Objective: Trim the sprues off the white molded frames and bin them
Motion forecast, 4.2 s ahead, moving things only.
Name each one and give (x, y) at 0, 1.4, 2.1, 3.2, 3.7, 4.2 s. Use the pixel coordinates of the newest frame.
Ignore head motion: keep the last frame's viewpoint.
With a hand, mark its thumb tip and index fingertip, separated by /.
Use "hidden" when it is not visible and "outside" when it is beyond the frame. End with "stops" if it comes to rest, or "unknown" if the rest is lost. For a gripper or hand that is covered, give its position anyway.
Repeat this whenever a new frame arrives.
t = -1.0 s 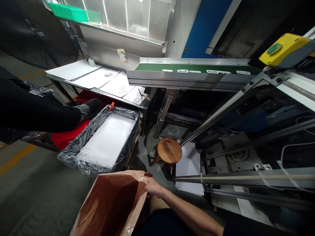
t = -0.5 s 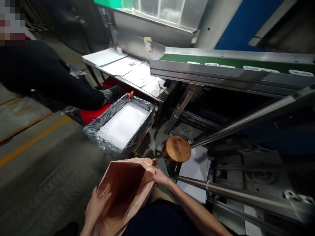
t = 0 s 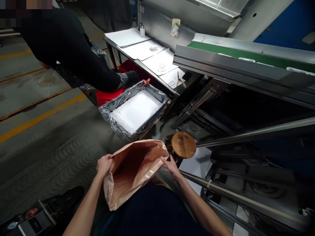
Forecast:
brown paper bag: (134, 170) (152, 149) (186, 105) (186, 100) (186, 97) (183, 97)
left hand: (112, 157)/(112, 158) (141, 142)/(140, 144) (170, 111)/(169, 113) (175, 106)/(172, 106) (174, 108)/(169, 106) (183, 120)/(187, 119)

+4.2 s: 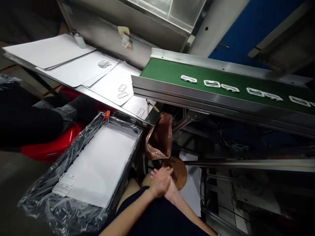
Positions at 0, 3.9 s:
left hand: (170, 177)/(173, 170) (289, 154)/(296, 167)

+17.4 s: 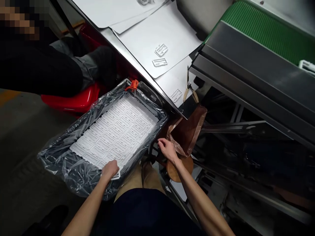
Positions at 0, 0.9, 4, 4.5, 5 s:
white molded frame: (115, 175) (142, 116) hidden hidden hidden
left hand: (120, 165)/(117, 165) (142, 110)/(139, 107) unknown
right hand: (160, 142)/(157, 141) (149, 120)/(149, 116) unknown

